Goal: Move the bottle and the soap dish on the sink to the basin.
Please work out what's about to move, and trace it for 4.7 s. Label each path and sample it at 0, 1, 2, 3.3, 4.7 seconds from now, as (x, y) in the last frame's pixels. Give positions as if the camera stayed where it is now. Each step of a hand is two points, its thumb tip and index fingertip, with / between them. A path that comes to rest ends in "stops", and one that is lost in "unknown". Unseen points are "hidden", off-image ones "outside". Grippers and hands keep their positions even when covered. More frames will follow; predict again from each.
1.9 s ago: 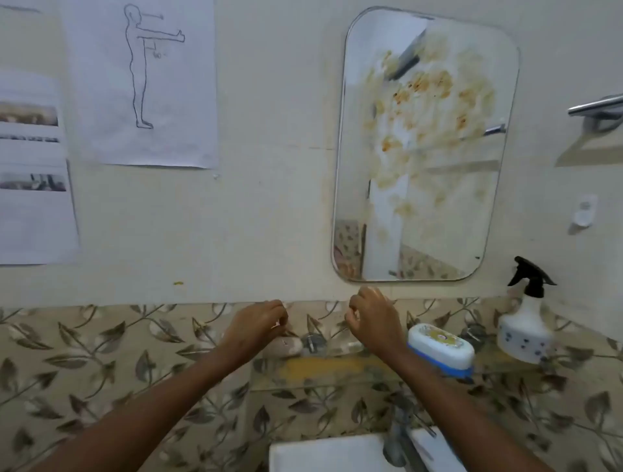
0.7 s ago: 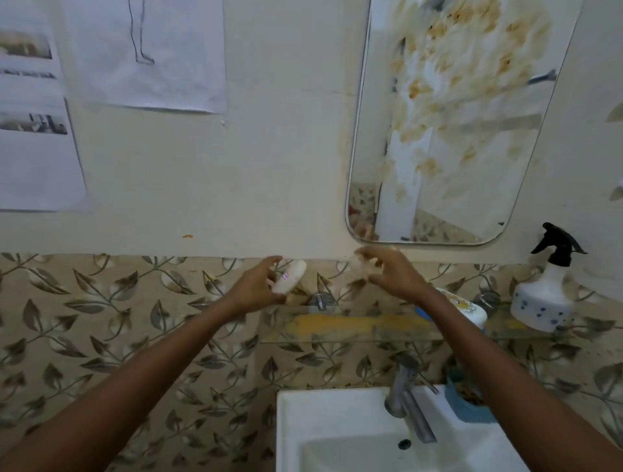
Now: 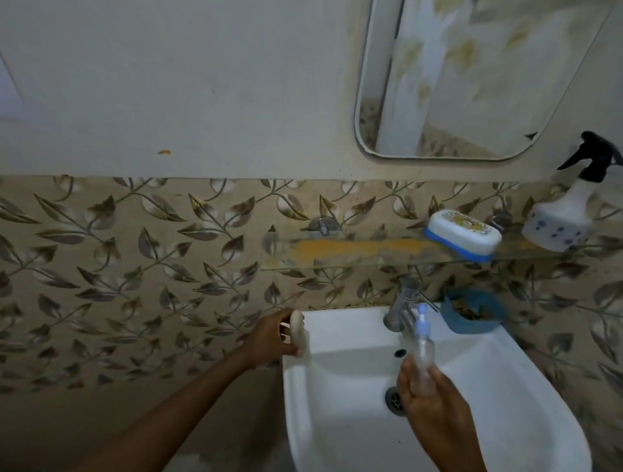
small beige oval bottle: (297, 329) (311, 315) (310, 313) (316, 317) hidden
small clear bottle with blue pump: (422, 350) (347, 316) stops
white and blue soap dish: (463, 235) (463, 235) (463, 235) (460, 232) (377, 314)
left hand: (302, 358)/(304, 324) (316, 326)/(309, 311) (315, 322)/(301, 290) (315, 302)/(317, 290) (327, 311)/(337, 291)
right hand: (427, 362)/(401, 345) (340, 327)/(343, 316) (327, 319)/(355, 311) (451, 247)/(486, 214) (364, 331)/(387, 315)

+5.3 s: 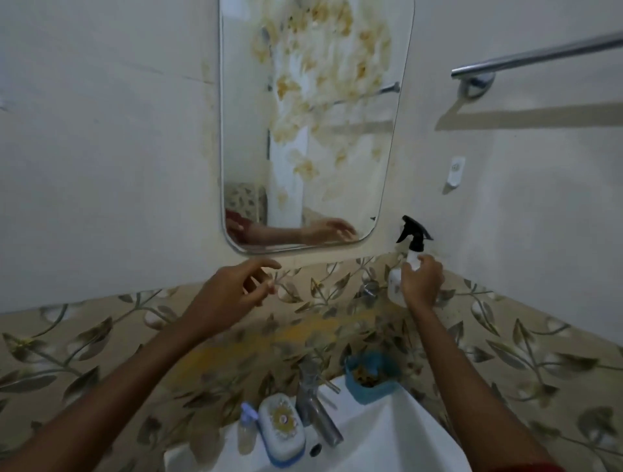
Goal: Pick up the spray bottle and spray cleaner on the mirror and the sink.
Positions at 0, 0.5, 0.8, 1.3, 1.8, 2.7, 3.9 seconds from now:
white spray bottle with black trigger: (407, 268) (409, 270) (390, 226) (308, 181) (339, 245) (388, 293) (426, 228)
left hand: (275, 280)/(283, 267) (246, 243)/(257, 235) (275, 230)/(284, 219) (323, 232)/(292, 166) (322, 220)/(305, 174) (221, 154)/(219, 96) (224, 139)/(221, 99)
right hand: (406, 262)/(417, 258) (412, 247)/(415, 247) (383, 186)/(400, 185) (300, 116)/(322, 113) (336, 172)/(334, 167) (361, 250)/(355, 261) (416, 141)/(406, 150)

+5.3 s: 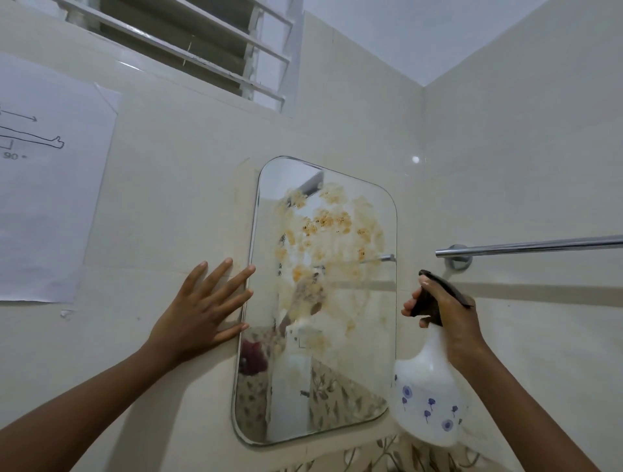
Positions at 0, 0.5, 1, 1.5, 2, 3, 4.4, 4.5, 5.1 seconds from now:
white spray bottle with black trigger: (430, 370) (440, 408) (427, 450) (454, 466) outside outside outside outside outside
left hand: (245, 322)/(246, 288) (244, 322)/(246, 286) (244, 321)/(246, 285) (244, 321)/(245, 285) (244, 320)/(244, 285) (210, 389)/(221, 359) outside outside outside
right hand: (418, 279)/(413, 294) (431, 311)/(423, 333) (380, 359)/(378, 388) (443, 374)/(431, 397) (400, 428)/(396, 461) outside outside outside outside

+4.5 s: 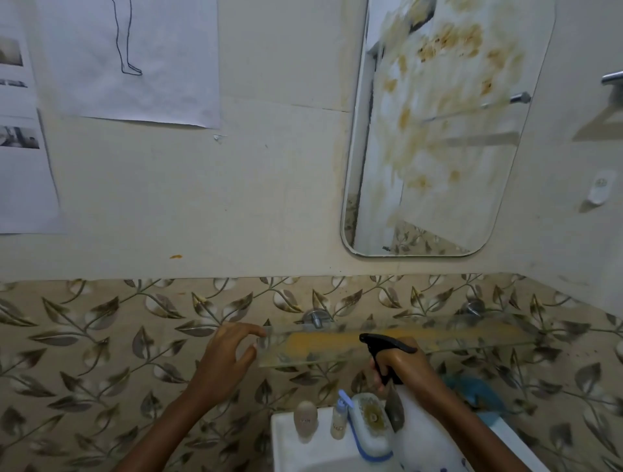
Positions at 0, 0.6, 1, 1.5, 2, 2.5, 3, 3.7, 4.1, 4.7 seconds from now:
white spray bottle with black trigger: (416, 418) (487, 432) (522, 434) (551, 430) (568, 412) (462, 434) (367, 445) outside (481, 435) (429, 379)
left hand: (254, 345)/(269, 330) (284, 335)/(296, 323) (298, 331)/(311, 319) (316, 325)/(326, 324) (322, 327)/(338, 320) (293, 329)/(307, 320) (291, 329)/(304, 322) (457, 423)/(458, 415) (445, 365)/(452, 359) (399, 347)/(407, 348)
right hand: (383, 370)/(368, 378) (436, 364)/(430, 368) (476, 360)/(472, 366) (517, 368)/(502, 354) (554, 361)/(535, 345) (428, 360)/(405, 334) (339, 380)/(328, 381) (441, 464)/(445, 449) (497, 414)/(498, 417) (434, 363)/(428, 363)

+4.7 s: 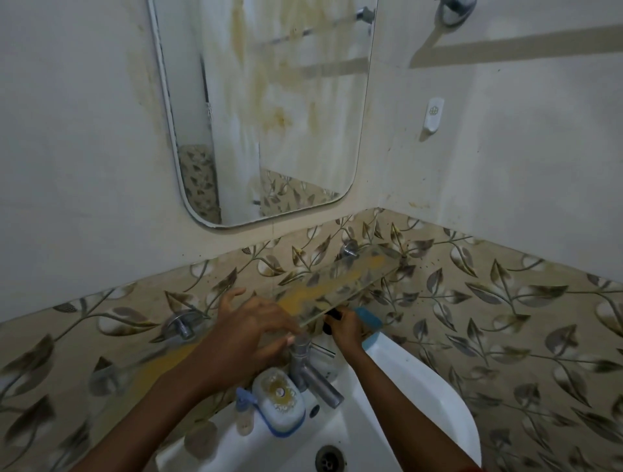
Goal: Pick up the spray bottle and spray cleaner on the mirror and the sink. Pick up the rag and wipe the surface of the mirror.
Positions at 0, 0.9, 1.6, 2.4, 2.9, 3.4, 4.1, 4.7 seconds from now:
white spray bottle with black trigger: (329, 341) (327, 354) stops
brown rag: (355, 334) (351, 333) (359, 309) (374, 311) (313, 286) (313, 272) (293, 292) (276, 298)
left hand: (296, 335)/(305, 328) (303, 364)/(312, 355) (309, 347)/(318, 332) (342, 298)/(353, 279) (291, 238)/(284, 245) (331, 264)/(309, 257) (269, 257)/(267, 281) (255, 233)/(251, 259)
right hand: (328, 316)/(323, 319) (348, 332)/(358, 343) (376, 292)/(367, 289) (379, 257)/(367, 259) (322, 216)/(304, 232) (325, 203)/(318, 203) (303, 218)/(311, 243) (281, 232)/(304, 226)

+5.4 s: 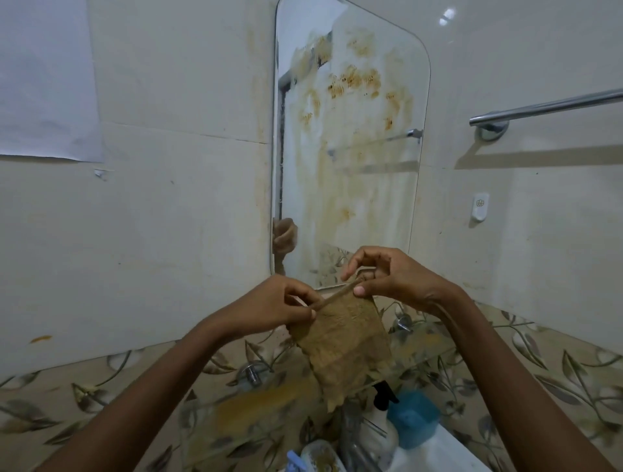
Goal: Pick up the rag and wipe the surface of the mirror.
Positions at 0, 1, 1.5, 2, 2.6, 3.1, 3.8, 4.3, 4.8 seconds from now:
brown rag: (343, 341) (337, 294) (375, 270) (402, 254) (295, 242) (399, 218) (344, 249) (406, 182) (302, 156)
left hand: (316, 310)/(331, 310) (285, 168)/(291, 168) (277, 161)/(272, 137) (274, 160)/(272, 138) (275, 160)/(272, 138) (275, 161)/(272, 139) (252, 145)/(270, 120) (252, 143)/(270, 118) (240, 136)/(256, 96)
right hand: (351, 294)/(348, 277) (352, 277)/(341, 270) unknown

